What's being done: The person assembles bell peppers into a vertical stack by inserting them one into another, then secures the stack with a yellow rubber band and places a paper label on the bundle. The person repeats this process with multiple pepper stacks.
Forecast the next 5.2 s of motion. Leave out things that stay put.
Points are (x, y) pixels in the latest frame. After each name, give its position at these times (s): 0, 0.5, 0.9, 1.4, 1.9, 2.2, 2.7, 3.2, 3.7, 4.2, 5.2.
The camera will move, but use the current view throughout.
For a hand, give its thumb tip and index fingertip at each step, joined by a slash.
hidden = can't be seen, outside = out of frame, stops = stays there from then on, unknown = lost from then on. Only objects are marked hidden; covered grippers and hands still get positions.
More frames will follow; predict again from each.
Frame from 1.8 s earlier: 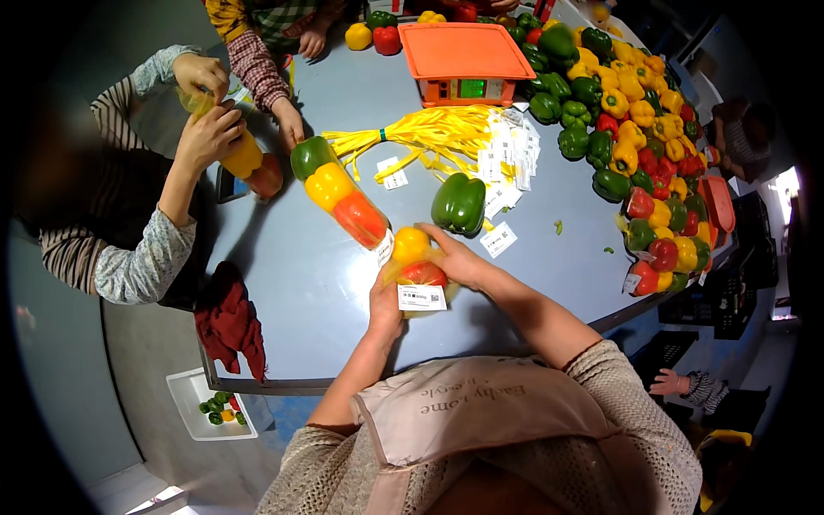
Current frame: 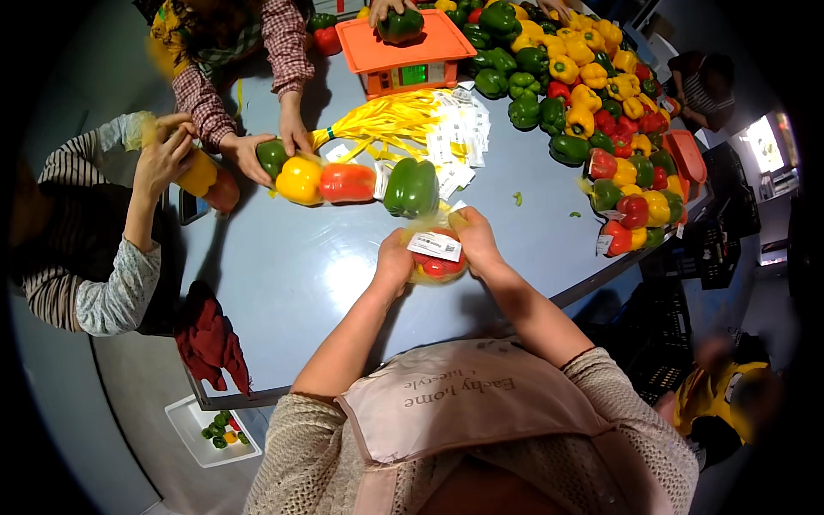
red bell pepper: (439, 257) (442, 265) (441, 265) (440, 261) (443, 266) (444, 264) (444, 261) (442, 259) (439, 263) (445, 278) (444, 271)
left hand: (418, 238)/(424, 235) (414, 250)/(414, 252) (423, 251)/(411, 249) (403, 241)/(404, 244) (427, 242)/(428, 250) (429, 239)/(428, 243) (417, 228)/(411, 227) (419, 226)/(418, 225) (416, 221)/(420, 225) (411, 239)/(416, 247) (413, 239)/(413, 235)
right hand: (451, 217)/(448, 219) (447, 237)/(444, 238) (440, 242)/(448, 235) (457, 245)/(448, 240) (457, 229)/(453, 222) (463, 229)/(460, 216) (456, 239)/(451, 243) (459, 240)/(457, 226) (454, 248)/(454, 230) (453, 250)/(452, 241) (468, 233)/(457, 228)

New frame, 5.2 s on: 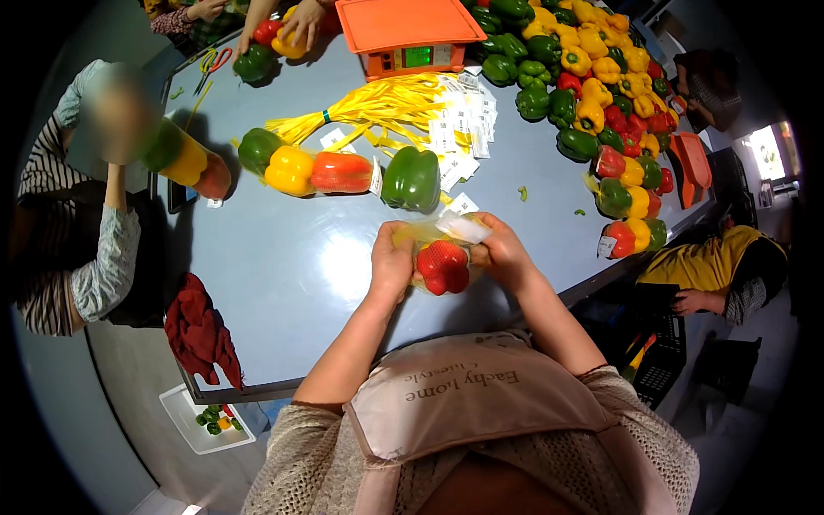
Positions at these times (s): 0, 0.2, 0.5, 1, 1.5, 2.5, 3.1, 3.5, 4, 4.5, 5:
red bell pepper: (443, 267) (446, 267) (449, 265) (446, 263) (449, 251) (444, 282) (417, 295) (379, 296) (377, 311) stops
yellow bell pepper: (422, 269) (422, 272) hidden hidden hidden (436, 255) stops
yellow mesh bag with white label: (438, 248) (439, 255) (446, 262) (441, 260) (443, 260) (434, 265) (406, 282) (377, 295) (379, 305) (389, 303) (381, 305)
left hand: (412, 233)/(412, 228) (408, 237)/(412, 233) (427, 257)/(430, 244) (410, 250)/(419, 241) (414, 243)/(417, 238) (411, 244)/(406, 247) (382, 257)/(381, 253) (351, 291)/(351, 287) (335, 300)/(346, 294) (357, 311)/(363, 309) (356, 303)/(355, 302)
right hand: (470, 229)/(459, 222) (470, 253)/(465, 233) (462, 269)/(472, 230) (465, 258)/(468, 230) (478, 237)/(465, 236) (465, 239)/(459, 244) (426, 319)/(425, 259) (393, 293)/(388, 263) (419, 280)/(402, 274) (424, 254)/(413, 264) (405, 284)/(411, 293)

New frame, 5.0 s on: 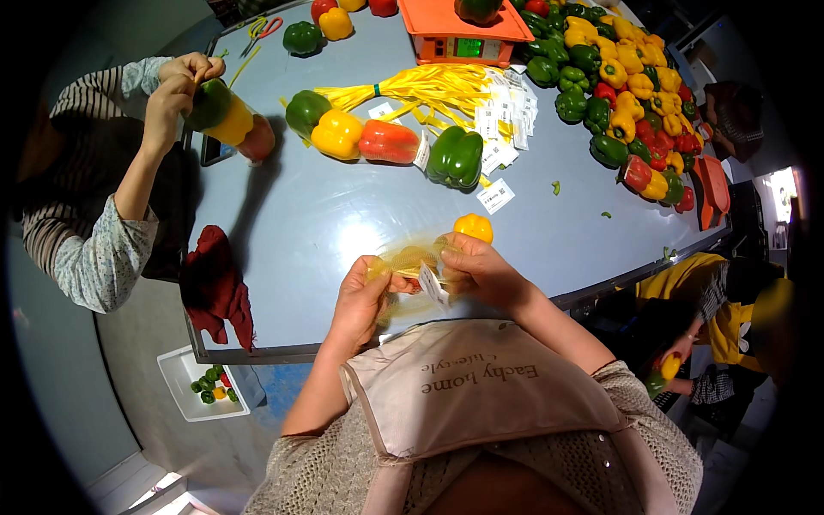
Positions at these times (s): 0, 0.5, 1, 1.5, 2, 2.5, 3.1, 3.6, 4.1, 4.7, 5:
red bell pepper: (412, 273) (419, 271) (461, 235) (476, 227) (467, 246) (469, 223) (431, 253) (437, 265) (472, 146) (464, 168) (461, 158)
yellow bell pepper: (472, 230) (472, 230) (470, 244) (468, 257) (465, 226) (462, 194) (424, 226) (424, 245) (463, 180) (452, 198) (451, 192)
green bell pepper: (455, 157) (455, 157) (455, 157) (455, 157) (455, 157) (455, 157) (448, 169) (450, 182) (454, 202) (448, 213) (443, 214)
yellow mesh bag with white label: (416, 270) (414, 269) (454, 231) (471, 229) (465, 242) (463, 211) (426, 242) (431, 262) (465, 167) (457, 181) (455, 180)
left hand: (390, 267)/(389, 266) (383, 260)/(384, 259) (427, 210)/(428, 211) (460, 215)/(457, 210) (451, 227)/(450, 230) (443, 196)/(441, 197) (417, 234)/(404, 234) (403, 249)/(408, 254) (452, 140)/(448, 144) (434, 154)/(440, 153) (422, 158)/(433, 162)
right hand: (444, 251)/(448, 261) (432, 249)/(433, 249) (479, 214)/(473, 216) (496, 207)/(485, 205) (488, 224)/(482, 224) (478, 181)/(480, 152) (441, 216)/(431, 182) (441, 236)/(434, 218) (483, 146)/(468, 146) (478, 167)/(466, 167) (473, 169)/(466, 169)

